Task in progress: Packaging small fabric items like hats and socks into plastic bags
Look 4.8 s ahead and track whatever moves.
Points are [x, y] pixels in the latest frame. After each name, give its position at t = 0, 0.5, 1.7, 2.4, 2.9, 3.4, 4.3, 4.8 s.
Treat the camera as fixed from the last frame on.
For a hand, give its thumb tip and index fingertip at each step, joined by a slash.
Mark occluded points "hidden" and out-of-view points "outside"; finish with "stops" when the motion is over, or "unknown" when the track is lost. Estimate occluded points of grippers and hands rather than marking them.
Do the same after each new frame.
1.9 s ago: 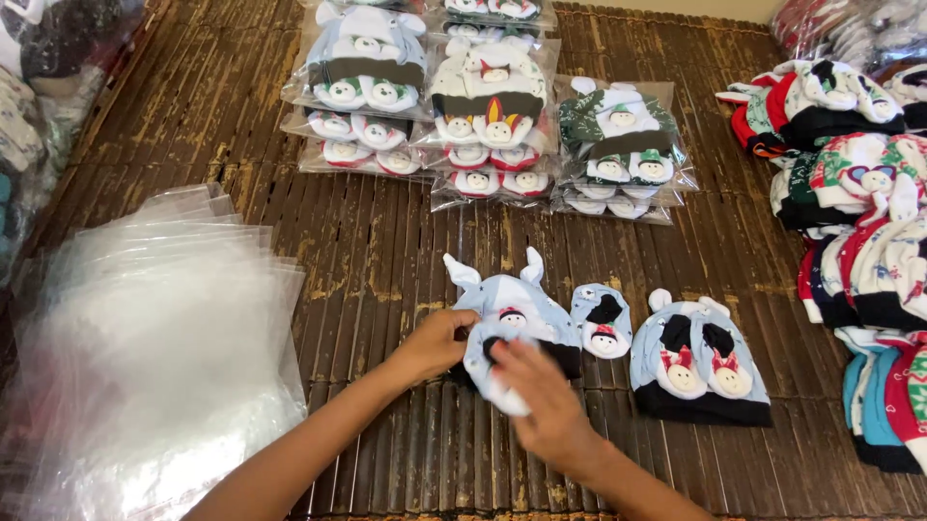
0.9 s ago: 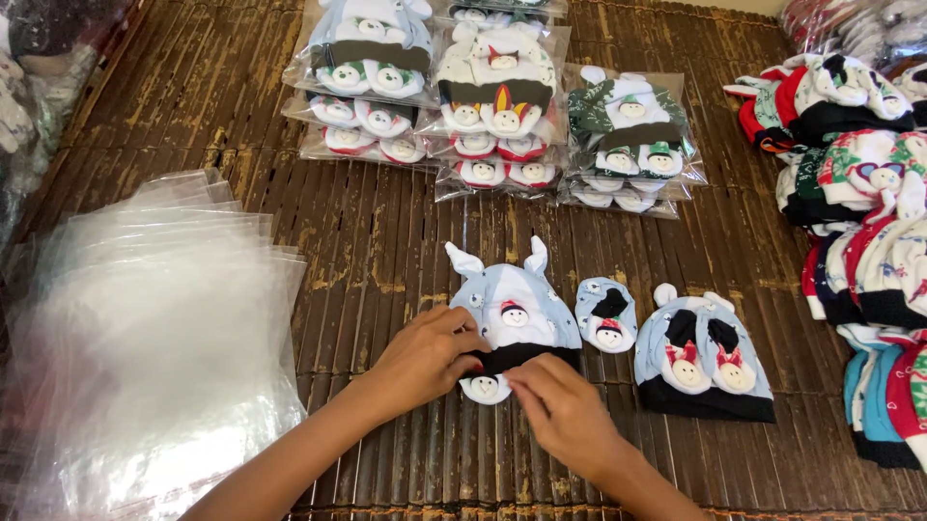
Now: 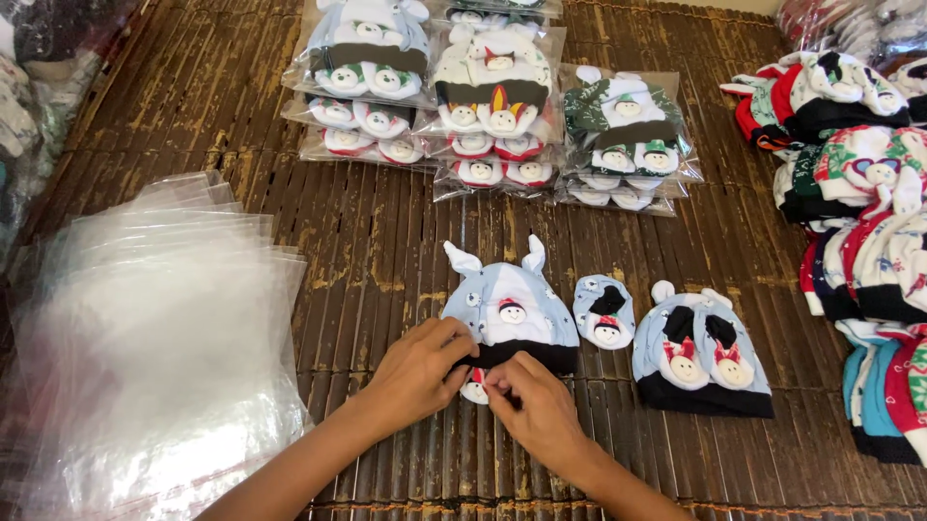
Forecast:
blue bootie with red-hatted face: [477, 386] [482, 388] [494, 376] [512, 382] stops
blue bootie with green-hatted face: [604, 313] [604, 313] [604, 313] [604, 313] [604, 313] [604, 313] [602, 298] [628, 300]
left hand: [458, 368]/[470, 355] [454, 378]/[462, 370] [458, 362]/[470, 352] [517, 329]/[532, 311] [521, 346]/[537, 316] [530, 343]/[538, 319] [527, 351]/[527, 344] [530, 342]/[532, 336]
right hand: [490, 393]/[494, 387] [491, 390]/[493, 388] [563, 352]/[547, 327] [521, 260]/[522, 246] [514, 258]/[517, 248] [486, 251]/[494, 253] [607, 352]/[591, 304] [644, 297]/[641, 293]

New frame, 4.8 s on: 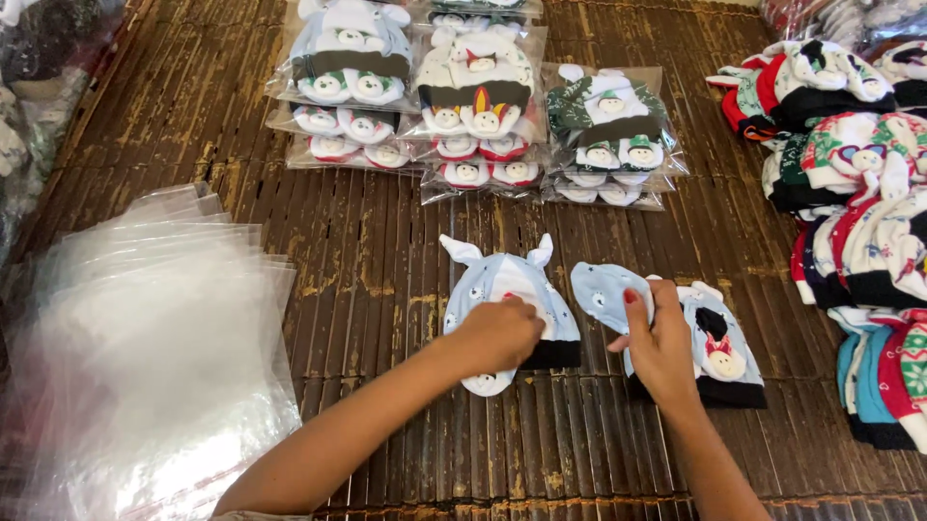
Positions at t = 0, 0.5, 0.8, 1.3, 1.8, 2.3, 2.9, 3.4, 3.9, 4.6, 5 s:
blue bootie with green-hatted face: [611, 297] [527, 365] [536, 360] [542, 374] [541, 376] [541, 375] [540, 373] hidden hidden [535, 373] [540, 373]
left hand: [522, 342]/[525, 336] [525, 320]/[519, 319] [521, 332]/[528, 324] [522, 363]/[538, 335] [519, 370]/[541, 336] [521, 369]/[538, 347] [493, 343]/[509, 334] [468, 364]/[472, 354] [463, 362]/[477, 350] [449, 376]/[462, 365] [491, 352]/[494, 334]
right hand: [632, 293]/[630, 289] [523, 399]/[509, 373] [534, 380]/[529, 345] [583, 389]/[570, 369] [545, 376]/[554, 374] [556, 372]/[559, 366] [549, 349]/[556, 344] [502, 374]/[505, 361] [500, 382]/[504, 376] [529, 338]/[531, 326] [551, 356]/[546, 339]

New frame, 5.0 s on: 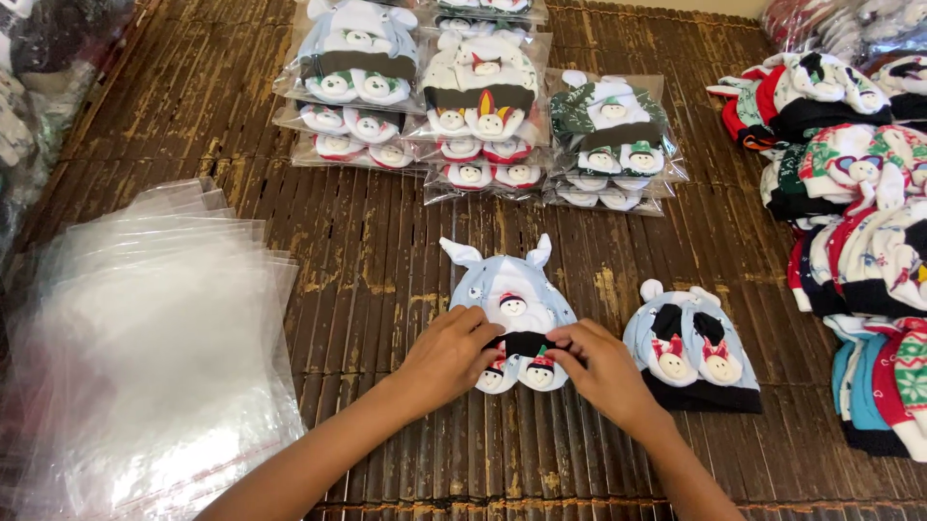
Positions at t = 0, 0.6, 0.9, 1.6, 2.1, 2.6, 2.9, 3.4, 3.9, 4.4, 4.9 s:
light blue baby hat with white ears: [513, 308] [512, 308] [513, 310] [509, 309] [506, 310] [499, 311] [500, 309] [511, 311] [511, 311] [508, 304] [543, 355]
blue bootie with red-hatted face: [494, 376] [492, 374] [492, 376] [490, 375] [484, 376] [484, 376] [484, 376] [484, 376] [484, 376] [492, 373] [523, 433]
blue bootie with green-hatted face: [542, 373] [548, 367] [544, 375] [541, 375] [538, 375] [538, 375] [538, 375] [538, 375] [538, 375] [547, 367] [587, 429]
clear plastic bag: hidden hidden hidden hidden hidden [165, 387] [213, 284] [451, 253] [487, 269] [477, 262] [479, 249]
left hand: [494, 352]/[497, 334] [479, 348]/[479, 342] [479, 349]/[485, 334] [477, 347]/[482, 337] [382, 346]/[387, 328] [192, 379]/[192, 377] [252, 327]/[250, 318] [509, 393]/[508, 290] [480, 304]/[483, 290] [476, 314]/[481, 307] [467, 273]/[475, 276]
right hand: [553, 357]/[549, 340] [560, 347]/[564, 341] [551, 351]/[555, 347] [523, 363]/[524, 355] [551, 343]/[534, 335] [550, 346]/[536, 333] [544, 348]/[526, 325] [518, 312]/[509, 320] [577, 310]/[581, 298] [517, 307]/[530, 302] [550, 368]/[553, 326]

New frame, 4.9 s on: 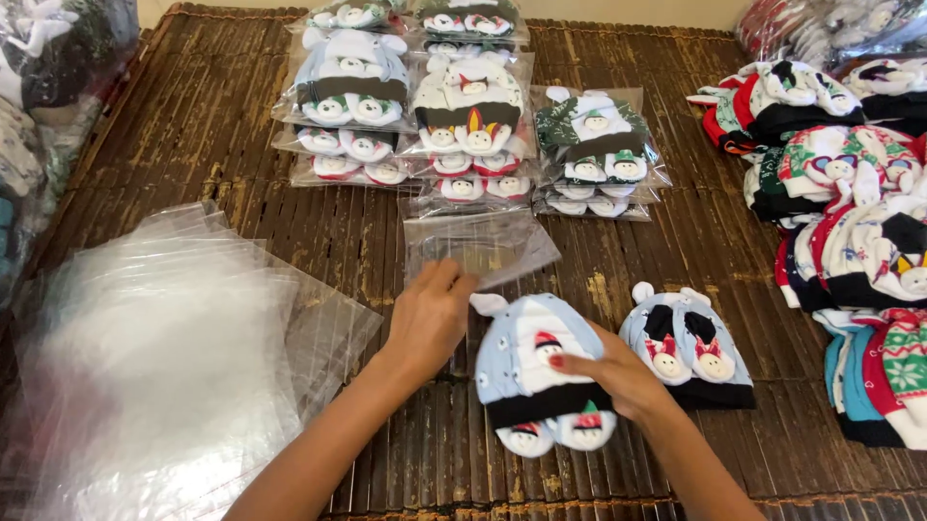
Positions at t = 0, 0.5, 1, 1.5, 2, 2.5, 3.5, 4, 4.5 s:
light blue baby hat with white ears: [540, 357] [551, 403] [516, 389] [516, 389] [524, 387] [527, 384] [514, 359] [514, 349] [513, 339]
blue bootie with red-hatted face: [524, 436] [536, 484] [525, 458] [525, 458] [525, 458] [525, 458] [551, 419] [541, 411] [534, 397]
blue bootie with green-hatted face: [585, 428] [593, 469] [572, 442] [572, 442] [572, 442] [572, 442] [572, 378] [577, 360] [576, 354]
clear plastic bag: [475, 258] [467, 290] [463, 283] [435, 264] [443, 271] [454, 276] stops
left hand: [464, 281]/[472, 284] [493, 346]/[493, 344] [494, 326]/[505, 316] [481, 322]/[501, 295] [482, 328]/[506, 297] [511, 338]/[512, 306] [520, 339]/[538, 302] [514, 341]/[526, 301] [527, 342]/[528, 295]
right hand: [548, 371]/[550, 331] [584, 414]/[574, 395] [503, 386]/[500, 353] [487, 367]/[498, 336] [479, 388]/[481, 370] [549, 389]/[539, 370] [555, 337]/[557, 321] [562, 349]/[567, 339] [547, 350]/[545, 336]

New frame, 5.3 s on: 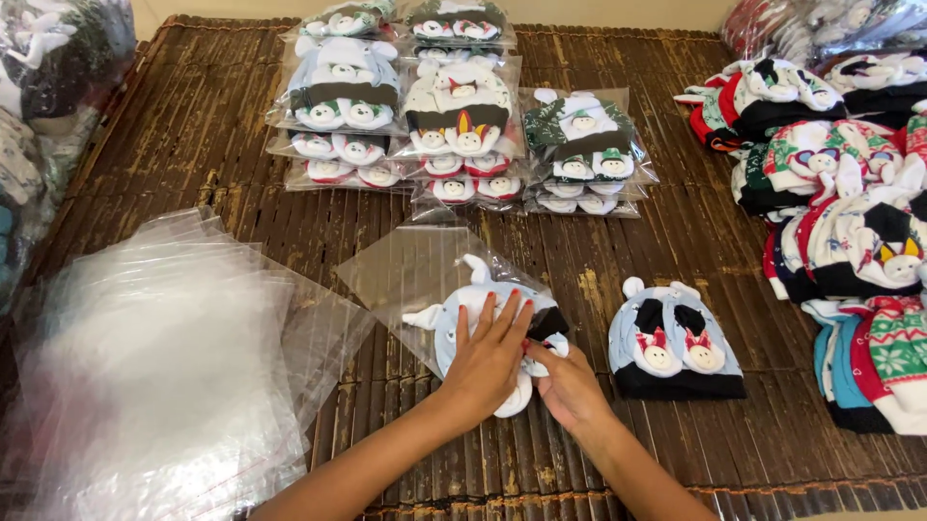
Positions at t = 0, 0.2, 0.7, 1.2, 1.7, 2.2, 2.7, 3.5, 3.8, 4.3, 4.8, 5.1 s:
light blue baby hat with white ears: [492, 333] [494, 326] [497, 321] [497, 328] [486, 314] [469, 295] [467, 288] [468, 281] stops
blue bootie with red-hatted face: [513, 398] [522, 382] [502, 381] [483, 379] [463, 377] [460, 347] [457, 345] [444, 334] [436, 333] stops
blue bootie with green-hatted face: [552, 349] [552, 345] [557, 356] [562, 370] [535, 351] [513, 334] [508, 324] [498, 329] stops
clear plastic bag: [446, 300] [452, 300] [475, 306] [485, 323] [483, 317] [477, 316] [476, 313] [477, 321] [479, 326] stops
left hand: [517, 357]/[526, 305] [518, 372]/[536, 309] [535, 390]/[557, 331] [531, 410]/[561, 356] [528, 405]/[549, 364] [518, 403]/[549, 366] [512, 428]/[522, 392] [408, 350]/[408, 348] [447, 385]/[424, 332] [461, 432]/[458, 390] [439, 407]/[442, 385] [442, 398]/[440, 395]
right hand: [529, 349]/[521, 337] [537, 340]/[525, 334] [538, 343]/[527, 334] [558, 406]/[582, 348] [493, 411]/[493, 375] [465, 355]/[463, 310] [510, 438]/[507, 357] [558, 331]/[551, 334] [555, 357]/[551, 351] [473, 486]/[474, 468] [496, 473]/[501, 417] [464, 501]/[465, 474]

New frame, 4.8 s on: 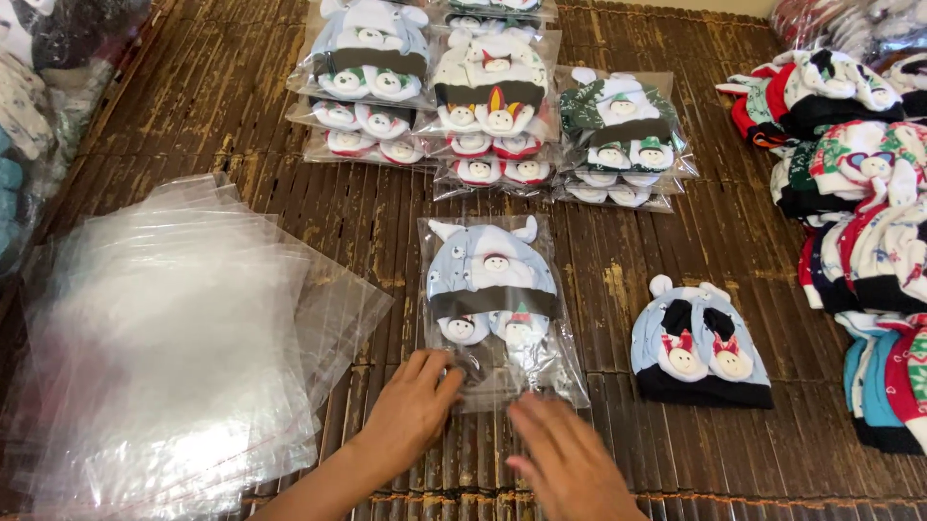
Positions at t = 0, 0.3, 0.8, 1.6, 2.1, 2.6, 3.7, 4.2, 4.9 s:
blue bootie with red-hatted face: [462, 329] [462, 329] [462, 329] [462, 329] [462, 329] [462, 329] [462, 329] [450, 310] [458, 314]
left hand: [452, 396]/[456, 374] [456, 388]/[454, 384] [461, 369]/[464, 360] [470, 371]/[473, 364] [470, 376]/[474, 366] [468, 373]/[469, 366] [467, 372]/[468, 364] [466, 373]/[467, 365] [479, 391]/[470, 381]
right hand: [508, 466]/[516, 409] [476, 492]/[478, 465] [487, 443]/[473, 399] [476, 370]/[470, 320] [473, 356]/[479, 297] [479, 367]/[473, 327] [470, 355]/[466, 310] [448, 333]/[471, 279] [494, 394]/[499, 322]

